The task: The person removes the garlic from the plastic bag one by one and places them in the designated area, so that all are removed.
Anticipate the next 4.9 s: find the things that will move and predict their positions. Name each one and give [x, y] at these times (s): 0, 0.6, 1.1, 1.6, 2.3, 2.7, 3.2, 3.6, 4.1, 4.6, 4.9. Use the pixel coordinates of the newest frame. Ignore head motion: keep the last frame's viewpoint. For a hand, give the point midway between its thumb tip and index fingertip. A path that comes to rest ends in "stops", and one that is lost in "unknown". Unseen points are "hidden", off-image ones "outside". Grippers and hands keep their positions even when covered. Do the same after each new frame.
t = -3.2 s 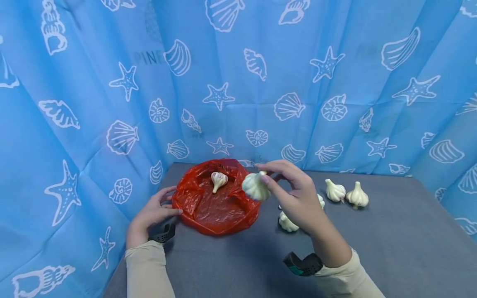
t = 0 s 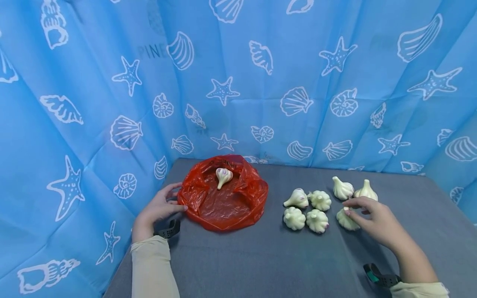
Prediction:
right hand: [347, 209] [347, 209] [347, 209] [334, 207] [274, 204] [242, 201] [226, 189] [220, 178] [219, 178] [219, 180] [220, 183]

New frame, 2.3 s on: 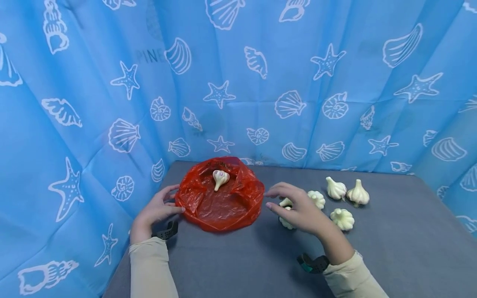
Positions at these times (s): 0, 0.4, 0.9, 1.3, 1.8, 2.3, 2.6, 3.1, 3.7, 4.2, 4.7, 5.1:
purple-tinged white garlic bulb: [220, 178] [220, 178] [220, 178] [221, 178] [220, 178] [219, 179] [217, 184] [216, 186] [217, 184] [218, 181] [221, 178] [232, 181]
right hand: [270, 202] [239, 201] [223, 189] [217, 179] [216, 179] [216, 181] [217, 184] [216, 187] [219, 184] [221, 182] [226, 177] [240, 179]

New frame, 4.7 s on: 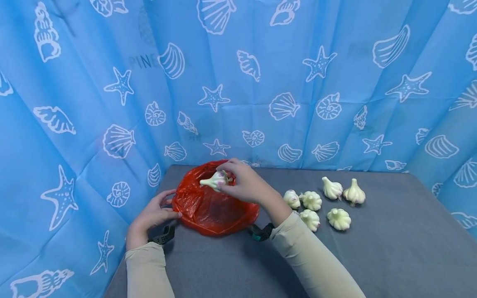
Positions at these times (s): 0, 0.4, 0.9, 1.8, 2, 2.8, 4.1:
purple-tinged white garlic bulb: [217, 180] [228, 183] [250, 188] [307, 191] [319, 192] [358, 193] [361, 213]
right hand: [222, 180] [235, 182] [257, 185] [317, 189] [329, 191] [369, 193] [370, 208]

